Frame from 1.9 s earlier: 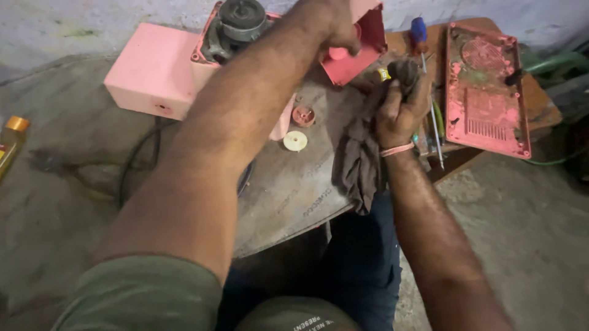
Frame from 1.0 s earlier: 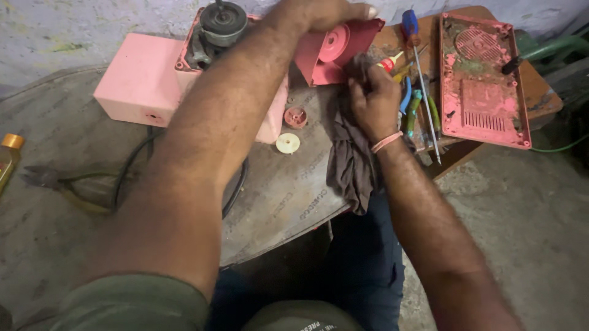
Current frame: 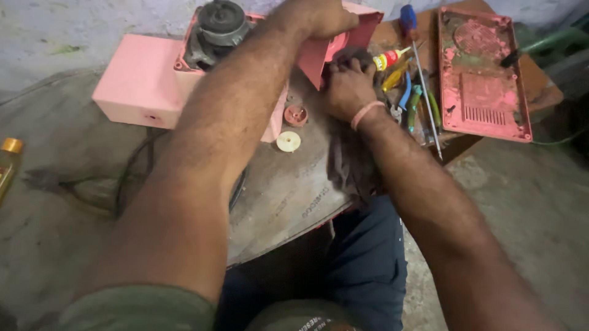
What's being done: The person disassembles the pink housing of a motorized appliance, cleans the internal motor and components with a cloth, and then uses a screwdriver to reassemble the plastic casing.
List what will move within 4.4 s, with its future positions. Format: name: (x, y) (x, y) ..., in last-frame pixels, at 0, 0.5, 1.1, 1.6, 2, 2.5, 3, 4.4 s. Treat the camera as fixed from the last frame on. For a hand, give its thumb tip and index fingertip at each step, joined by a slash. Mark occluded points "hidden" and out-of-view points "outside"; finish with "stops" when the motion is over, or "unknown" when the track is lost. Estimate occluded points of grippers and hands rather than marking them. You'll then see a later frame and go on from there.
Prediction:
left hand: (353, 22)/(338, 17) (337, 23)/(341, 9) (338, 27)/(345, 11) (338, 26)/(344, 13) (339, 28)/(350, 14) (336, 30)/(345, 18) (330, 26)/(338, 14) (336, 25)/(338, 15)
right hand: (318, 89)/(329, 73) (314, 93)/(317, 70) (319, 109)/(316, 81) (310, 110)/(313, 84) (313, 106)/(315, 84) (306, 103)/(314, 80) (299, 103)/(310, 72) (300, 103)/(321, 81)

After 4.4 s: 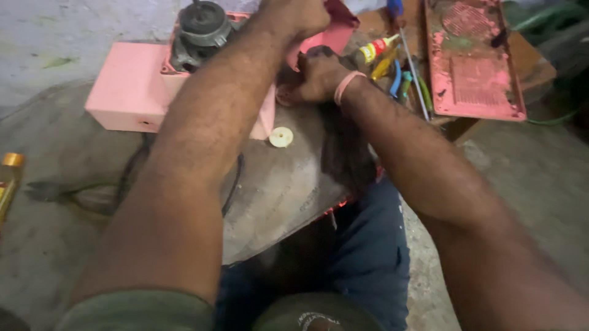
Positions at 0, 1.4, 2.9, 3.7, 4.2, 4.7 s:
pink plastic motor cover: (328, 33) (328, 30) (314, 42) stops
left hand: (319, 19)/(320, 8) (319, 20)/(326, 6) (353, 13)/(323, 8) unknown
right hand: (289, 99)/(309, 76) (292, 100)/(305, 84) (349, 64)/(358, 54) (333, 69)/(337, 64) (291, 95)/(308, 78) (301, 103)/(297, 84)

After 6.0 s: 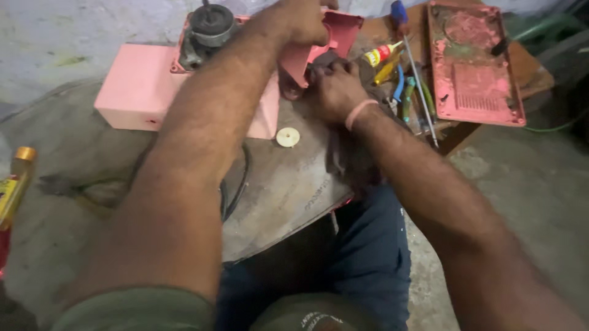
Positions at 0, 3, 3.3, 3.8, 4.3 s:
pink plastic motor cover: (322, 44) outside (166, 6) (206, 22) (207, 18)
dark brown cloth: (350, 143) (312, 132) stops
left hand: (320, 44)/(328, 14) outside (129, 18)/outside (178, 54)/outside (184, 59)/outside
right hand: (305, 103)/(308, 82) outside (315, 65)/(325, 46) (313, 79)/(320, 68) (310, 84)/(315, 73)

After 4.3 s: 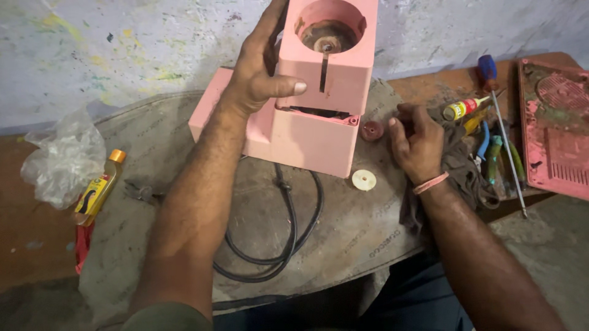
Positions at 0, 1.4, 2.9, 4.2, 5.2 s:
pink plastic motor cover: (327, 53) (327, 61) (327, 62) (322, 67) (322, 67)
left hand: (300, 89)/outside (299, 84)/outside (325, 54)/outside (304, 42)/outside (304, 39)/outside
right hand: (396, 119)/(403, 109) (389, 123)/(395, 116) (404, 103)/(406, 101) (317, 44)/(319, 36) (312, 37)/(336, 24)

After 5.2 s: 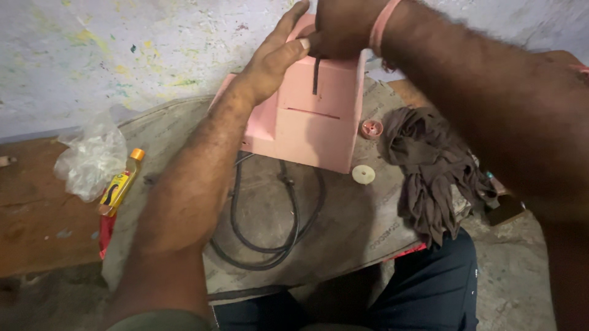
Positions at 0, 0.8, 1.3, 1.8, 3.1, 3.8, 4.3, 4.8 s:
left hand: (304, 45)/(304, 2) (304, 46)/(305, 1) (304, 44)/outside (303, 44)/(305, 0) (300, 43)/(303, 2) (303, 44)/(305, 2) (301, 45)/(304, 4) (300, 42)/(316, 15)
right hand: (312, 43)/(334, 31) (320, 45)/(330, 46) (316, 42)/(328, 41) (325, 51)/(327, 48) (314, 45)/(322, 39) (318, 48)/(321, 42) (313, 43)/(327, 39) (386, 40)/(390, 41)

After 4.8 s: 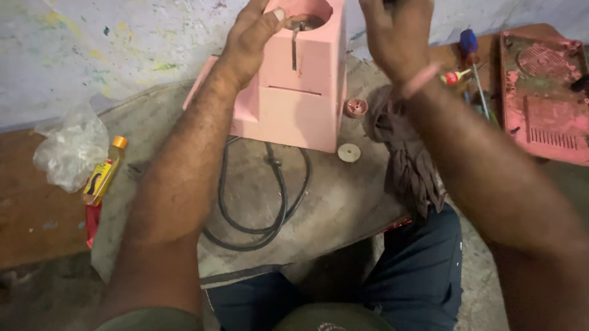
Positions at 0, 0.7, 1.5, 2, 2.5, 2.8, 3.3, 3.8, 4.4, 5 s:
dark brown cloth: (410, 154) (410, 154) (413, 155) (508, 109) outside (565, 87) stops
small round pink knob: (356, 108) (362, 108) (337, 133) (329, 141) (328, 154) (344, 166) (376, 143) (388, 115) (386, 110) (387, 104)
yellow-handled screwdriver: hidden (461, 96) (461, 96) (461, 96) (461, 96) (461, 96) (459, 98) (457, 100) (466, 108) (452, 92)
left hand: (279, 20)/outside (281, 90)/(265, 58) (324, 127)/(329, 112) (318, 136)/(325, 124) (325, 170)/(321, 141) (343, 180)/(341, 155) (381, 156)/(375, 126) (386, 126)/(386, 101) (379, 119)/(385, 100) (378, 113)/(376, 99)
right hand: (371, 18)/(375, 19) (356, 105)/(367, 97) (393, 127)/(395, 108) unknown

